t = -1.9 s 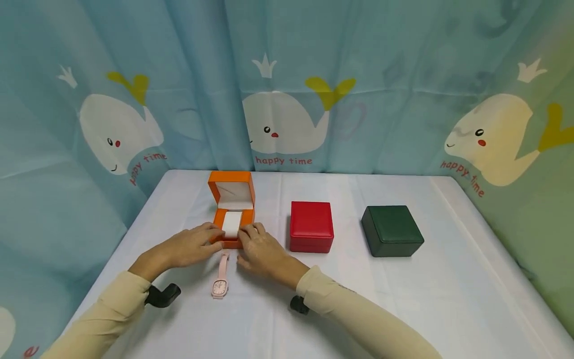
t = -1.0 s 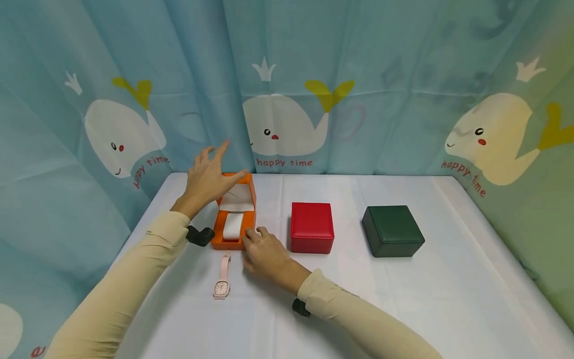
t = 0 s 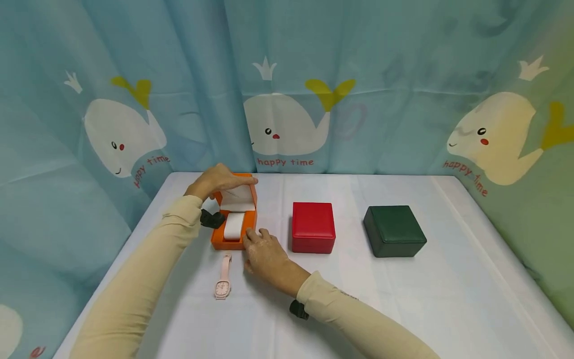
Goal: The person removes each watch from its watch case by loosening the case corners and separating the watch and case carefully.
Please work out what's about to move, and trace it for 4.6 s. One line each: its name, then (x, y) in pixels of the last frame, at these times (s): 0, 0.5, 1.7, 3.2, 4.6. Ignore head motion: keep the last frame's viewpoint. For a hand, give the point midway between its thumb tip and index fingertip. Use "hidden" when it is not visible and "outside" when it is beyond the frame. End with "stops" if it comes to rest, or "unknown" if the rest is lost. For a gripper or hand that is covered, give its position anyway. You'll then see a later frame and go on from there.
left hand: (241, 186) (240, 190) (241, 193) (242, 201) (243, 216)

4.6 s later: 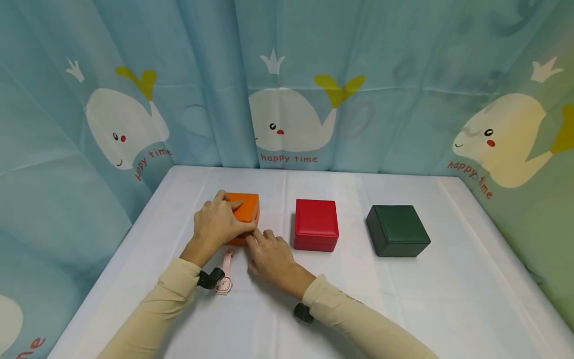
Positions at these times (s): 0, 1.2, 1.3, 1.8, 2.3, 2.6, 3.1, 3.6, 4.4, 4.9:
left hand: (246, 212) (246, 217) (246, 217) (246, 221) (245, 224) (249, 225) (294, 229) (301, 231) (305, 235) (306, 237)
right hand: (249, 251) (251, 257) (252, 265) (256, 270) (260, 273) (273, 268) (315, 216) (319, 211) (314, 222) (314, 219)

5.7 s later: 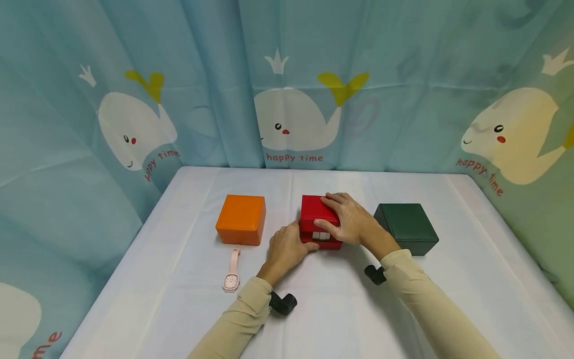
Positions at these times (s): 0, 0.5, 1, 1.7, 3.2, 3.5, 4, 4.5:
red watch box: (320, 221) (320, 220) (321, 215) (322, 209) stops
right hand: (319, 210) (319, 202) (319, 190) (323, 175) (324, 217) (323, 222) (324, 221) (322, 226)

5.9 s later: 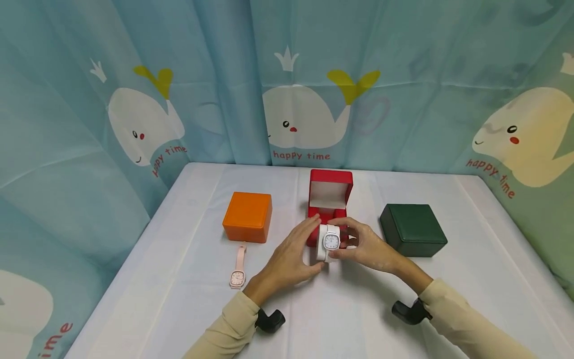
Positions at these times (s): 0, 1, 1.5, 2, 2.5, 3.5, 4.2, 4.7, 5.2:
white wristwatch: (332, 241) (328, 251) (329, 252) (328, 255) (329, 255) (329, 257) (328, 260) (329, 254) (327, 255)
white watch cushion: (326, 242) (324, 257) (323, 258) (321, 260) (320, 260) stops
left hand: (322, 243) (324, 261) (323, 261) (322, 263) (320, 265) (320, 265) (318, 269) (321, 262) (319, 264)
right hand: (328, 240) (322, 258) (323, 258) (322, 261) (320, 261) (324, 254) (324, 256) (325, 252) (324, 251)

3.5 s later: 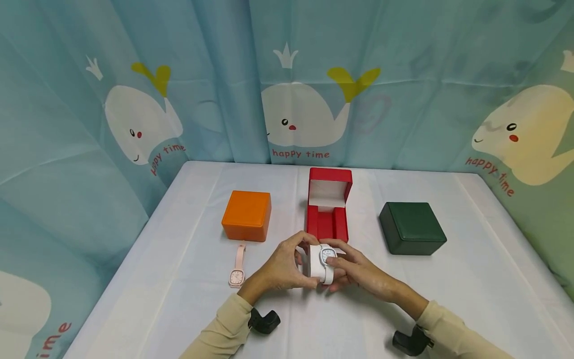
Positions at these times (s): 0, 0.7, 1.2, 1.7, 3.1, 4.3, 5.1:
white wristwatch: (328, 256) (327, 259) (328, 253) (326, 254) (330, 278) (327, 289) (327, 285)
white watch cushion: (318, 261) (317, 263) (318, 258) (316, 259) (306, 246) (306, 244) (308, 240)
left hand: (319, 264) (317, 268) (321, 261) (319, 263) (309, 248) (309, 246) (310, 242)

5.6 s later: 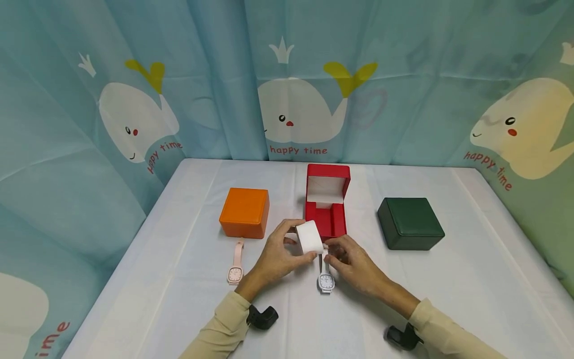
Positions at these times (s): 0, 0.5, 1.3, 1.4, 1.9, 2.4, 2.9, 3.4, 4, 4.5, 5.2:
white watch cushion: (309, 237) (312, 230) (318, 227) (319, 226) (323, 224) stops
left hand: (310, 238) (312, 231) (317, 227) (318, 226) stops
right hand: (325, 254) (336, 231) stops

